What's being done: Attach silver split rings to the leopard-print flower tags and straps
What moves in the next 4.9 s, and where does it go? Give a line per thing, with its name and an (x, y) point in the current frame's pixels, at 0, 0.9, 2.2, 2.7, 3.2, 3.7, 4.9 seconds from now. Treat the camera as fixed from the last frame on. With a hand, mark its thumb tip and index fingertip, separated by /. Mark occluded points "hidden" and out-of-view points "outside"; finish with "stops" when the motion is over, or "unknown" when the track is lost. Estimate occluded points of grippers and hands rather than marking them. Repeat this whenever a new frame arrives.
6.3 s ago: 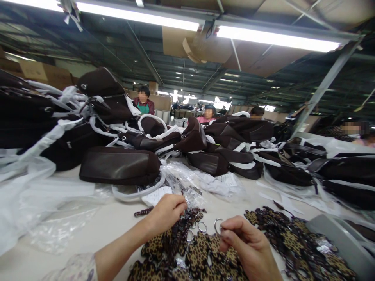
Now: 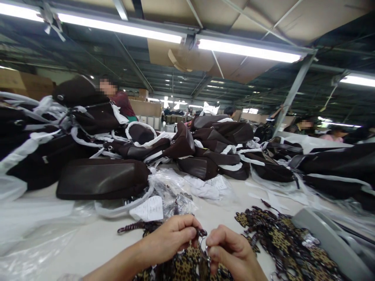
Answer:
silver split ring: (205, 244) (278, 214) hidden hidden hidden hidden hidden
leopard-print flower tag: (204, 265) (279, 239) hidden hidden hidden hidden hidden
dark braided strap: (190, 232) (245, 227) hidden hidden hidden hidden hidden
silver split ring: hidden (194, 234) (192, 236) (192, 238) (193, 235) (190, 231) (210, 237)
left hand: (199, 235)/(202, 239) (181, 214)/(189, 201) (191, 237)/(187, 244) (193, 236)/(187, 243) (188, 240)/(191, 233) (188, 230)/(187, 232) (201, 263)/(197, 252)
right hand: (209, 247)/(210, 252) (277, 215)/(284, 210) (195, 233)/(192, 230) (194, 246)/(187, 233) (196, 238)/(192, 231) (191, 240)/(191, 228) (214, 240)/(215, 238)

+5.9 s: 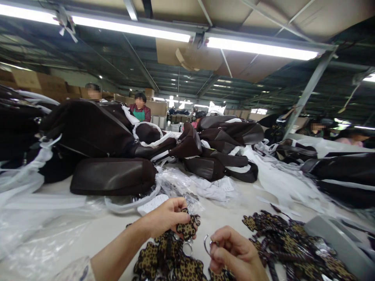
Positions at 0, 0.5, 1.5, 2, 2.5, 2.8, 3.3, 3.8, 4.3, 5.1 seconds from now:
silver split ring: (209, 245) (206, 247) (215, 230) (217, 231) (219, 233) (218, 234) (215, 235) (213, 235) (229, 221) hidden
leopard-print flower tag: (188, 226) (192, 221) (219, 246) (219, 249) (219, 252) (211, 253) (210, 255) (210, 257) (219, 237) hidden
dark braided strap: hidden hidden hidden hidden hidden (171, 250) (196, 222) (195, 226) (207, 234) hidden
left hand: (191, 222)/(187, 215) (199, 212)/(189, 208) (192, 216)/(186, 210) (180, 218)/(185, 220) (182, 209)/(185, 200) (180, 241)/(183, 250) (205, 229)/(210, 224) (198, 233)/(215, 233) (203, 239)/(220, 218) (186, 223)/(192, 225)
right hand: (212, 249)/(213, 247) (208, 251)/(209, 249) (217, 235)/(218, 233) unknown

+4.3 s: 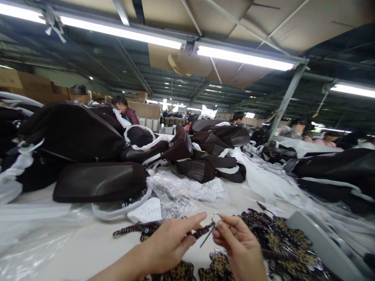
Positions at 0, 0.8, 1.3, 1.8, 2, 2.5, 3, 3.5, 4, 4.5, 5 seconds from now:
silver split ring: hidden hidden hidden (198, 227) (199, 228) (201, 229) (202, 224) (201, 226) (198, 230) (199, 231) (209, 230)
left hand: (192, 240)/(208, 218) (178, 226)/(184, 228) (181, 224)/(184, 226) (198, 225)/(194, 228) (199, 225)/(195, 229) (198, 231)/(201, 229) (201, 222)/(197, 229) (200, 221)/(196, 229) (199, 226)/(196, 237) (199, 222)/(196, 238) (182, 220)/(180, 228)
right hand: (222, 221)/(224, 219) (202, 239)/(193, 239) (203, 236)/(196, 230) (196, 234)/(197, 222) (198, 233)/(201, 224) (205, 228)/(206, 226) (202, 232)/(204, 221) (202, 234)/(204, 220) (203, 231)/(204, 230) (197, 237)/(197, 231) (210, 233)/(211, 232)

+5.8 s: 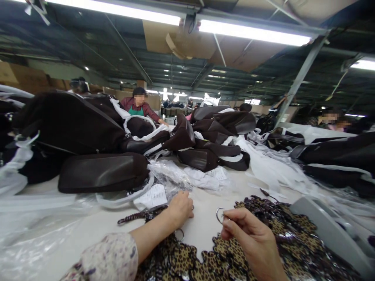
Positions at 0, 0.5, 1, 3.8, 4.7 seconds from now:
silver split ring: (221, 215) (219, 217) (201, 229) (209, 219) (204, 229)
leopard-print flower tag: (184, 199) (183, 192) (190, 204) (208, 238) (202, 248)
dark braided strap: (135, 217) (135, 217) (135, 217) hidden (188, 219)
left hand: (192, 215)/(192, 212) (185, 181)/(181, 189) (196, 195)/(189, 199) (164, 195)/(172, 180) (197, 220)/(200, 225)
right hand: (221, 220)/(224, 218) (222, 220)/(221, 222) (202, 230)/(205, 233) (211, 227)/(211, 225) (208, 231)/(208, 237)

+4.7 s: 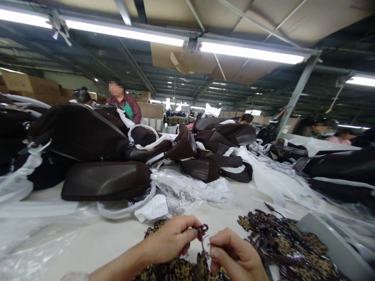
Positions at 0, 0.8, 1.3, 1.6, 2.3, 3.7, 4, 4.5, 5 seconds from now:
silver split ring: (206, 244) (200, 245) (263, 220) (255, 217) hidden hidden hidden hidden hidden
leopard-print flower tag: (205, 265) (202, 266) (263, 242) hidden hidden hidden hidden hidden hidden
dark braided strap: (190, 232) (186, 241) (223, 228) hidden hidden hidden hidden hidden hidden
left hand: (199, 234)/(203, 239) (195, 248)/(206, 241) (188, 227)/(200, 212) (174, 213)/(182, 213) (181, 232)/(187, 237) (192, 241)/(195, 241) (195, 239)/(193, 241) (195, 258)/(197, 239) (194, 240)/(193, 237)
right hand: (211, 246)/(211, 253) (203, 244)/(207, 248) (260, 221)/(264, 217) (255, 225)/(255, 214) (194, 240)/(195, 248) (196, 238)/(199, 247) (194, 245)/(194, 234) (196, 265)/(194, 246) (196, 243)/(197, 241)

